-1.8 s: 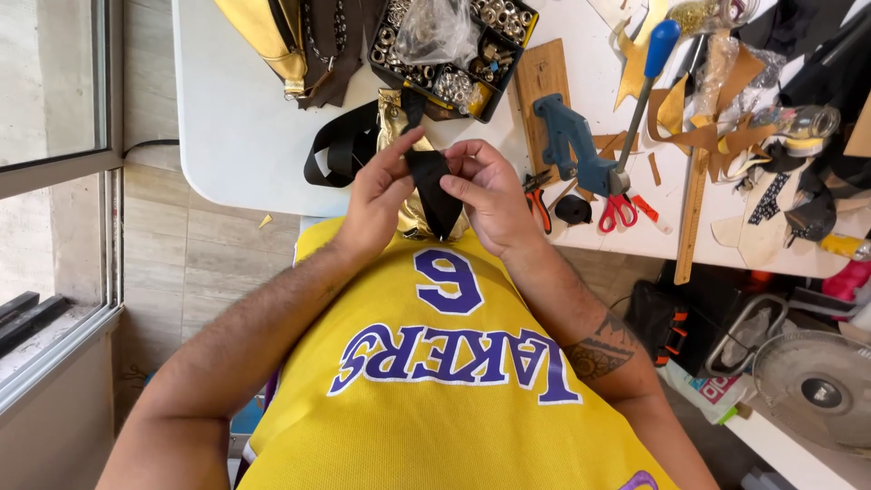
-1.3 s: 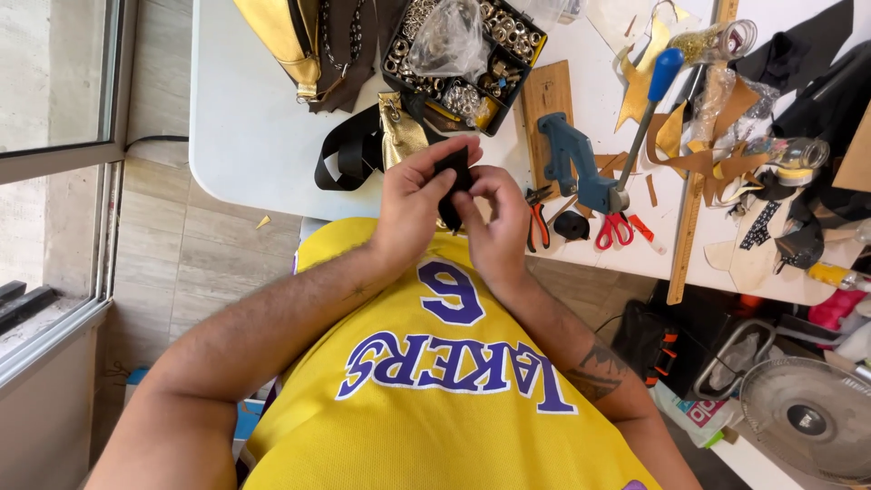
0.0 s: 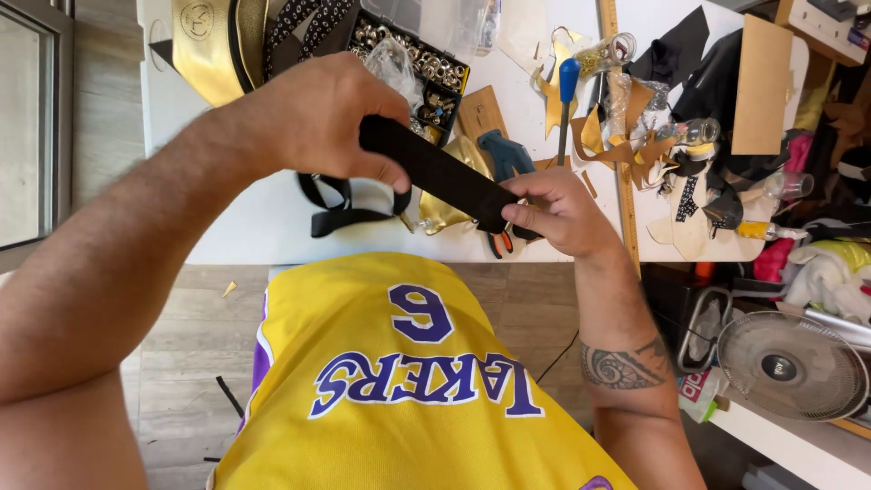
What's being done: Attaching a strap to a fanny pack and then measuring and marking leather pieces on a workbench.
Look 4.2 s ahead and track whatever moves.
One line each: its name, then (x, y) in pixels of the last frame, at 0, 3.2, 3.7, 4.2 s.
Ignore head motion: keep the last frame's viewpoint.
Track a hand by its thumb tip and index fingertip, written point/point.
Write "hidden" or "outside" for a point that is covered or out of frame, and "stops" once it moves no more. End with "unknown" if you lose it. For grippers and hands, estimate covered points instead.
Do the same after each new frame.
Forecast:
gold fanny pack: (446, 195) (368, 185) (381, 192) (388, 196)
black webbing strap: (429, 169) (258, 119) (262, 133) (267, 142)
left hand: (403, 188)/(396, 142) (86, 87)/(22, 73) (57, 118)/(46, 64) (24, 109)/(45, 42)
right hand: (502, 208)/(493, 211) (477, 190)/(473, 187) (494, 191)/(493, 188) (498, 191)/(498, 188)

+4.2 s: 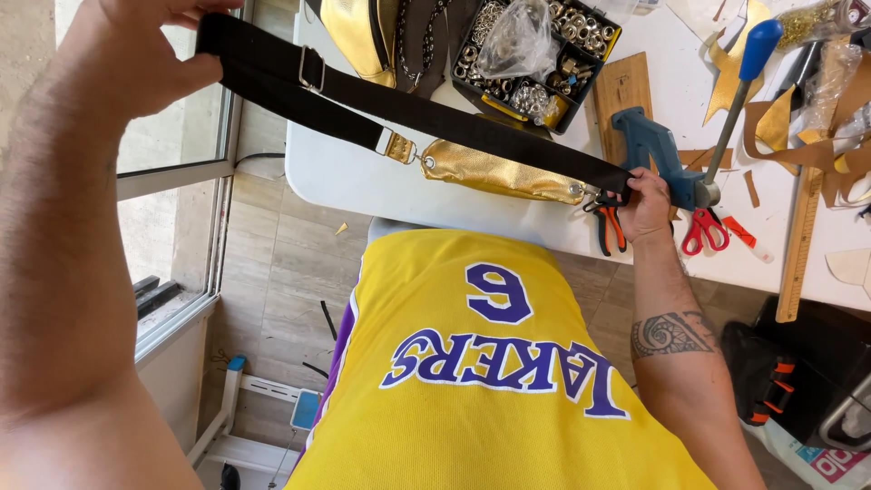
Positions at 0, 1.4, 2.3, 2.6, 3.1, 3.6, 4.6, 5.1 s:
gold fanny pack: (501, 174) (502, 167) (498, 185) (499, 189) (478, 230) (434, 210) (449, 171) (450, 185)
black webbing strap: (395, 105) (492, 145) (491, 154) (488, 160) (484, 186) (442, 180) (440, 132) (436, 141)
left hand: (212, 61)/(232, 2) (408, 163)/(427, 149) (399, 170)/(409, 168) (406, 169)/(420, 163) (399, 182)/(403, 173) (374, 171)/(367, 161) (349, 110)/(366, 91) (397, 148)/(419, 146)
right hand: (629, 184)/(629, 182) (595, 171)/(595, 174) (593, 188)/(590, 196) (596, 196)/(595, 205) (571, 219)/(573, 223) (565, 194)/(558, 207) (565, 182)/(572, 175) (567, 164)/(573, 162)

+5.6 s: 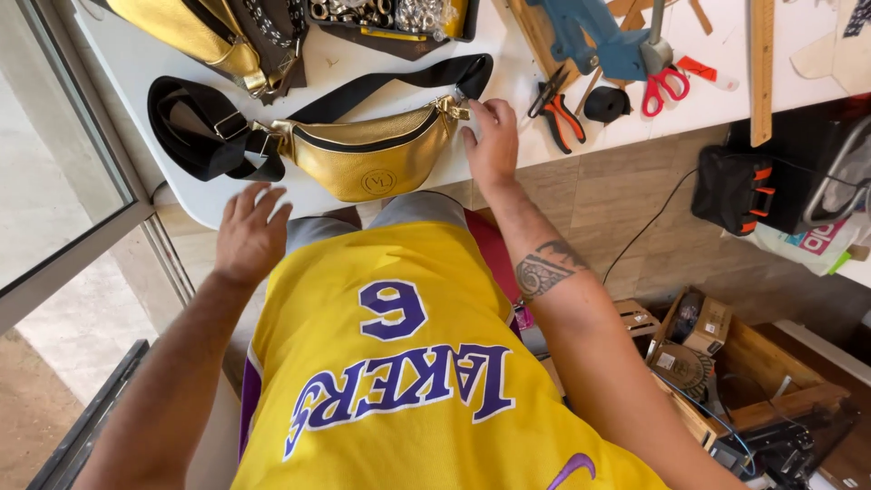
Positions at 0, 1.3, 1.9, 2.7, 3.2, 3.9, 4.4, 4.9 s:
gold fanny pack: (367, 157) (367, 157) (361, 158) (378, 153) (378, 153) (385, 149) stops
left hand: (283, 211)/(290, 207) (272, 209)/(248, 184) (189, 144)/(191, 125) (298, 221)/(283, 229) (326, 197)/(304, 172) (348, 196)/(324, 175) (332, 256)/(331, 226) (295, 315)/(292, 289)
right hand: (468, 124)/(471, 104) (456, 167)/(457, 164) (416, 149)/(406, 132) (434, 221)/(433, 220) (469, 153)/(479, 136) (456, 144)/(459, 147) (474, 232)/(481, 230) (433, 295)/(436, 291)

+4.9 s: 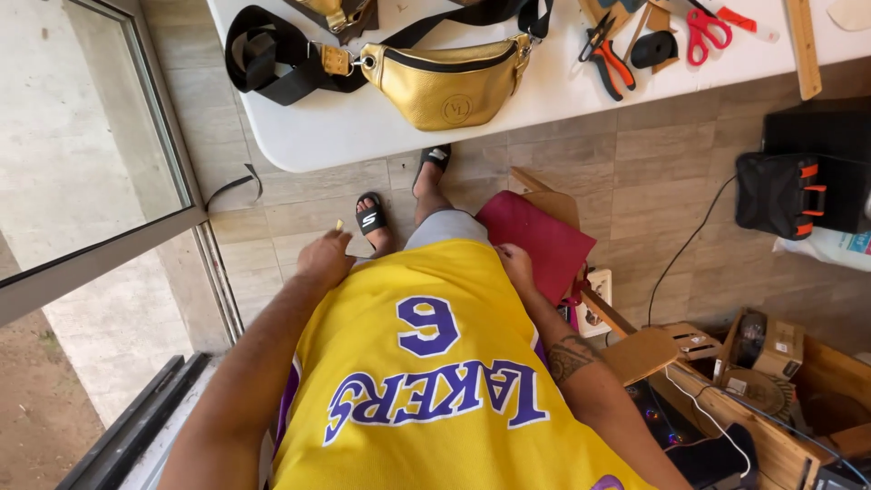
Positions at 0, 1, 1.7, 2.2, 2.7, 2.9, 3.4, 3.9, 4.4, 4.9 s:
gold fanny pack: (446, 84) (446, 84) (440, 89) (463, 68) (440, 76) (437, 75) (433, 108) (449, 86) stops
black webbing strap: (406, 37) (406, 37) (411, 37) (422, 26) (408, 33) (400, 33) (398, 61) (409, 42) stops
left hand: (354, 259)/(351, 236) (427, 179)/(426, 164) (524, 66)/(518, 59) (573, 37)/(560, 38) (558, 41)/(551, 44) (557, 42)/(549, 43) (551, 53)/(546, 54) (553, 50)/(550, 52) (549, 56)/(535, 44) (554, 48)/(545, 45)
right hand: (492, 246)/(492, 246) (532, 217)/(531, 218) (554, 40)/(558, 25) (571, 60)/(569, 51) (542, 61)/(542, 74) (527, 57)/(530, 53) (529, 74)/(536, 66) (554, 41)/(547, 53) (561, 19)/(563, 21) (566, 23)/(555, 41)

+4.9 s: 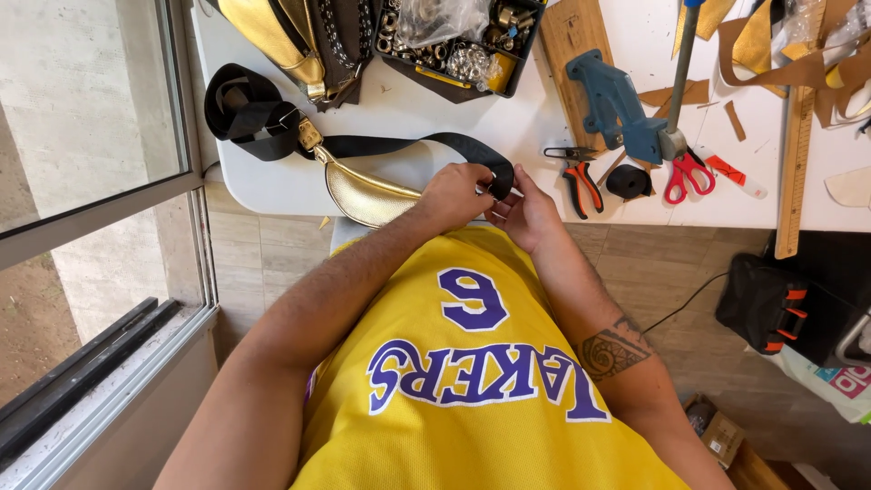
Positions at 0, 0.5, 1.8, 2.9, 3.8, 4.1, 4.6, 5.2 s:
gold fanny pack: (384, 201) (383, 203) (384, 204) (390, 204) (376, 206) (365, 202) stops
left hand: (492, 195)/(491, 182) (500, 190)/(491, 196) (487, 164)/(480, 161) (485, 176)/(480, 171) (478, 145)/(487, 129) (459, 131)/(471, 107) (461, 126)/(475, 100) (470, 148)/(478, 121)
right hand: (518, 165)/(505, 178) (506, 166)/(505, 173) (495, 164)/(495, 175) (494, 142)/(493, 148) (469, 171)/(478, 143) (478, 182)/(484, 149) (470, 177)/(468, 167) (464, 181)/(468, 164)

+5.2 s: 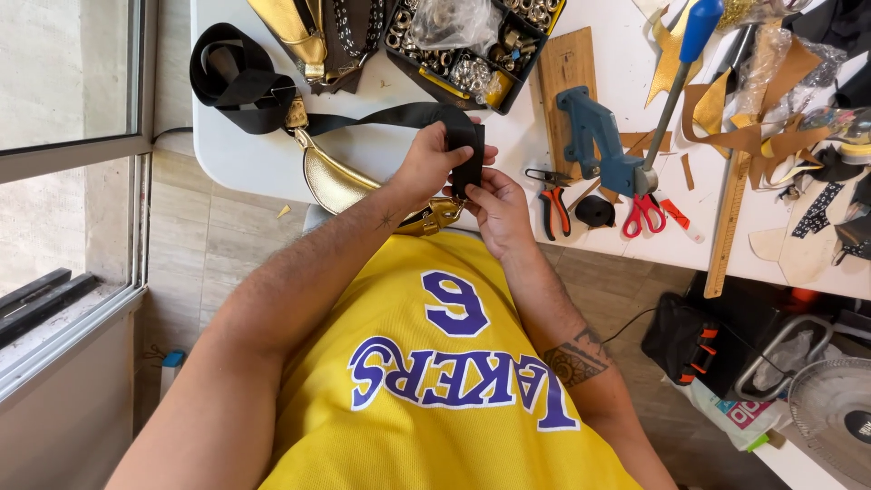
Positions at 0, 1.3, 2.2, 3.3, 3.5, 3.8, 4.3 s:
black webbing strap: (367, 117) (364, 120) (365, 117) (378, 120) (373, 111) (376, 132) (376, 139)
left hand: (472, 153)/(483, 128) (484, 144)/(483, 146) (455, 110)/(467, 116) (491, 169)/(487, 150) (497, 156)/(492, 156) (487, 190)/(471, 171) (467, 160)/(454, 171)

